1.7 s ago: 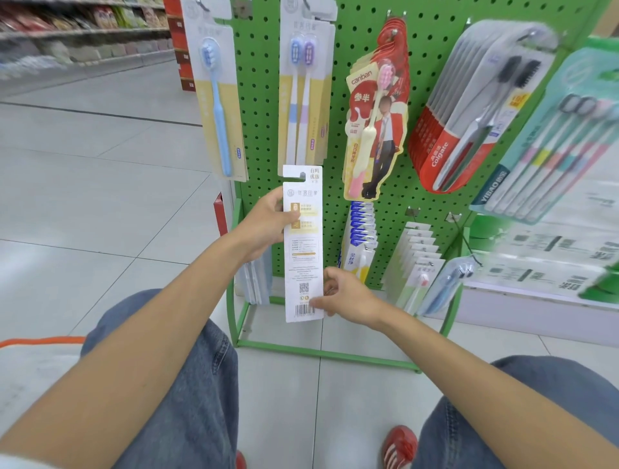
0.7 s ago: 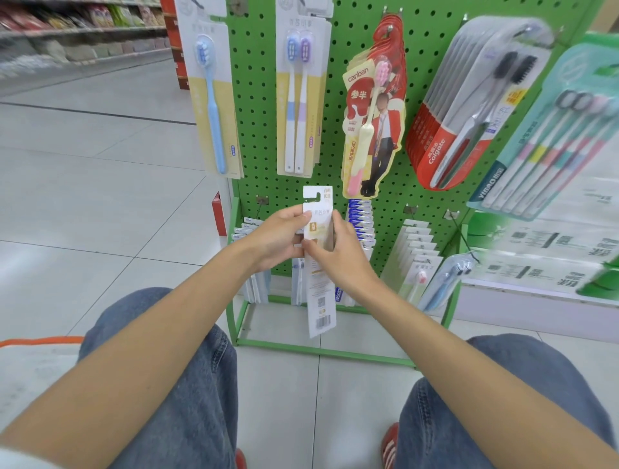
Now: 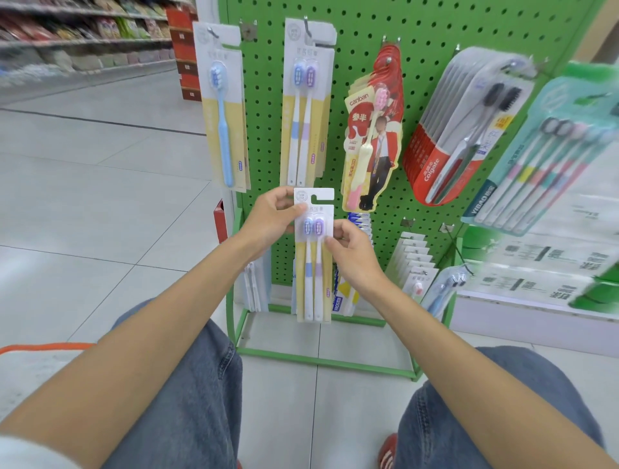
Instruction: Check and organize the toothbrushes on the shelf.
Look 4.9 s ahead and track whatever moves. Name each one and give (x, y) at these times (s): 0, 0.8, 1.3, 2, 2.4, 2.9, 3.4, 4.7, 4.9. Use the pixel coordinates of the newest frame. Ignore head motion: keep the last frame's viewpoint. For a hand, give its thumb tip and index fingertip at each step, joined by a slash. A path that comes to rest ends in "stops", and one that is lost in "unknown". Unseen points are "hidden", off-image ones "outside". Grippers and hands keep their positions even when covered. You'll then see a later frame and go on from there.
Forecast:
white and yellow twin toothbrush pack: (313, 256) (257, 108) (271, 81) (325, 93) hidden hidden hidden hidden hidden
white and yellow twin toothbrush pack: hidden hidden hidden hidden hidden (307, 87) (274, 125) (317, 251) (318, 262)
left hand: (304, 206)/(308, 200) (247, 19)/(258, 22) (260, 12)/(267, 17) (309, 38)/(312, 41) (300, 31)/(300, 33) (295, 31)/(293, 34) (273, 44)/(270, 48) (314, 213)/(316, 213) (311, 228)/(312, 233)
right hand: (327, 240)/(318, 231) (345, 55)/(333, 36) (346, 10)/(330, 5) (335, 35)/(328, 38) (334, 41)/(327, 43) (335, 43)/(328, 45) (348, 20)/(332, 20) (337, 194)/(325, 190) (328, 205)/(327, 198)

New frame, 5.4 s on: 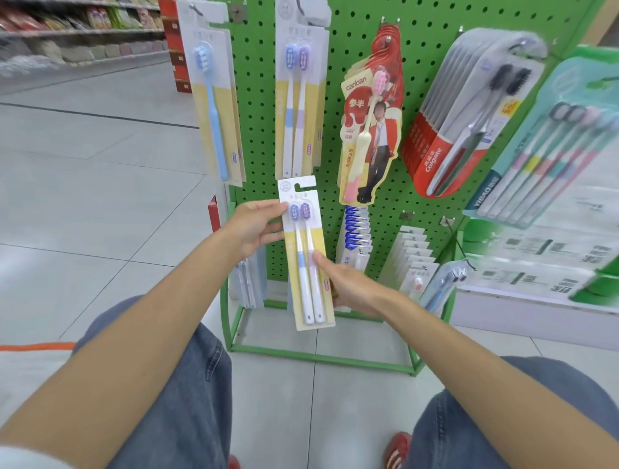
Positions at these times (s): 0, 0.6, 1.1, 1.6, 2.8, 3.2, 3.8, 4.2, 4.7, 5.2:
white and yellow twin toothbrush pack: (307, 253) (305, 249) (301, 250) (313, 260) (328, 272) (327, 258) (316, 268) (314, 260) (277, 153) (240, 52)
left hand: (289, 209)/(293, 206) (282, 204)/(296, 196) (295, 228)/(307, 209) (308, 235)/(320, 216) (328, 248)/(323, 233) (324, 235)/(318, 225) (307, 220)/(314, 214) (303, 204)/(307, 198) (264, 59)/(271, 57) outside
right hand: (306, 253)/(301, 277) (311, 320)/(310, 302) (298, 329)/(305, 281) (318, 275)/(325, 278) (304, 265)/(335, 226) (332, 258)/(313, 245) (324, 255)/(319, 242) (316, 231)/(316, 226) (305, 118)/(308, 84) outside

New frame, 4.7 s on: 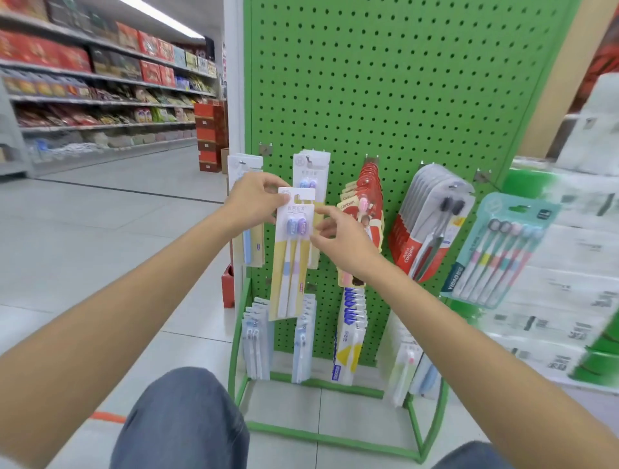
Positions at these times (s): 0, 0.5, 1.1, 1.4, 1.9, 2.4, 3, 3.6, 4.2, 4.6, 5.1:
white and yellow twin toothbrush pack: (291, 254) (267, 183) (285, 180) (293, 185) (316, 190) hidden hidden hidden hidden hidden hidden
red and yellow Canban toothbrush pack: (362, 227) (362, 227) (362, 227) (362, 227) (362, 227) (362, 227) (363, 235) (371, 230) (360, 302) (350, 318) (348, 335)
left hand: (285, 196)/(290, 194) (260, 120)/(273, 126) (286, 139)/(290, 140) (295, 149)/(299, 150) (310, 144)/(315, 154) (330, 137)/(335, 147) (354, 200)/(356, 198) (366, 209)/(363, 195) (361, 274)/(362, 270) (341, 290)/(342, 285) (335, 304)/(334, 299)
right hand: (312, 233)/(314, 209) (340, 144)/(331, 138) (329, 151)/(320, 154) (329, 155)/(321, 161) (337, 157)/(326, 157) (370, 151)/(358, 150) (377, 192)/(364, 181) (395, 186)/(390, 179) (386, 256)/(376, 257) (355, 325)/(358, 332) (355, 387)/(356, 383)

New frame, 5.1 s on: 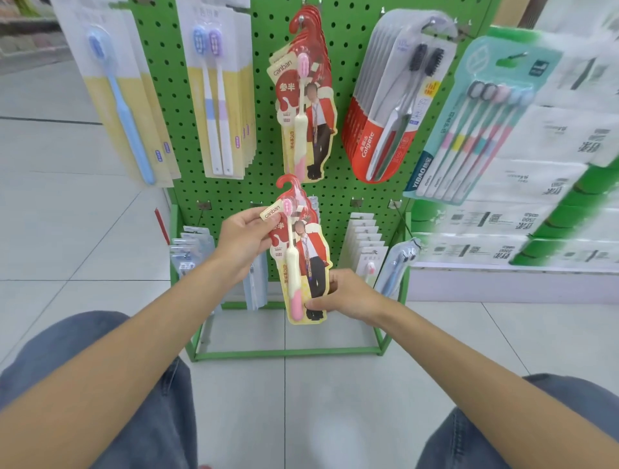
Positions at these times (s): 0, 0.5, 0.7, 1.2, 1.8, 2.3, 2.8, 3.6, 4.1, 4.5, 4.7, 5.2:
red and yellow Canban toothbrush pack: (299, 253) (293, 252) (286, 256) (294, 266) (302, 282) (316, 240) (320, 126) (300, 115) (306, 129) (307, 126) stops
red and yellow Canban toothbrush pack: hidden hidden hidden hidden hidden hidden hidden hidden (320, 107) (337, 97) (346, 107) (355, 164)
left hand: (278, 219)/(278, 213) (296, 233)/(289, 232) (273, 234)/(282, 224) (282, 232)/(292, 226) (298, 245)/(308, 241) (308, 209)/(308, 203) (305, 110)/(309, 85) (305, 44)/(287, 26) (317, 70)/(291, 50) (316, 74)/(288, 54) (315, 74)/(287, 52) (310, 80)/(281, 52)
right hand: (310, 309)/(311, 305) (312, 300)/(299, 256) (300, 315)/(310, 255) (299, 296)/(300, 285) (341, 230)/(339, 232) (320, 227)/(302, 203) (353, 90)/(339, 66) (344, 21)/(332, 2) (309, 28)/(309, 28) (349, 4)/(343, 1) (368, 4)/(356, 2) (370, 68)/(356, 60)

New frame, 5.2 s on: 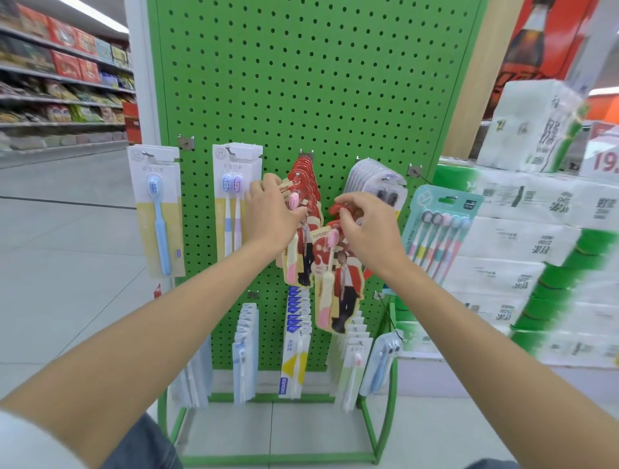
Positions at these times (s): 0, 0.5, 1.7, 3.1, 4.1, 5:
red and yellow Canban toothbrush pack: (337, 273) (302, 333) (278, 351) (276, 348) (289, 369) (303, 361)
left hand: (303, 208)/(282, 189) (302, 290)/(307, 299) (259, 305)/(269, 310) (271, 320)/(277, 313) (284, 333)/(294, 337) (290, 331)/(288, 317)
right hand: (345, 208)/(335, 201) (313, 275)/(308, 269) (281, 420)/(286, 421) (285, 414)/(291, 395) (323, 340)/(320, 334) (310, 345)/(300, 341)

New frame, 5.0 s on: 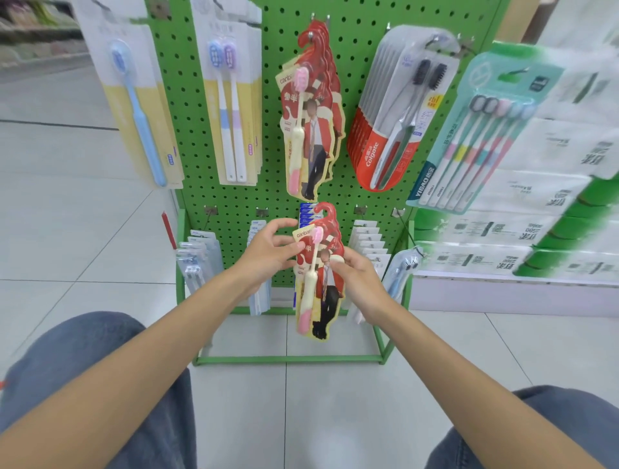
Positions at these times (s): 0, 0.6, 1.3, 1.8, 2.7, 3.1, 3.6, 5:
red and yellow Canban toothbrush pack: (308, 126) (308, 126) (308, 149) (302, 160) (303, 146) (309, 141) (308, 127) (308, 127)
red and yellow Canban toothbrush pack: (318, 275) (340, 171) (356, 96) (337, 123) hidden hidden hidden hidden
red and yellow Canban toothbrush pack: hidden hidden hidden hidden (347, 105) (357, 157) (326, 217) (295, 244)
left hand: (304, 244)/(301, 230) (318, 129)/(322, 117) (313, 37)/(304, 30) (314, 38)/(307, 35) (314, 37)/(311, 37) (305, 58)/(301, 40) (324, 177)/(328, 177) (265, 205)/(272, 200)
right hand: (326, 258)/(315, 255) (364, 98)/(346, 97) (364, 10)/(354, 7) (324, 53)/(315, 53) (364, 7)/(356, 12) (382, 47)/(367, 43) (349, 136)/(343, 137) (306, 296)/(306, 287)

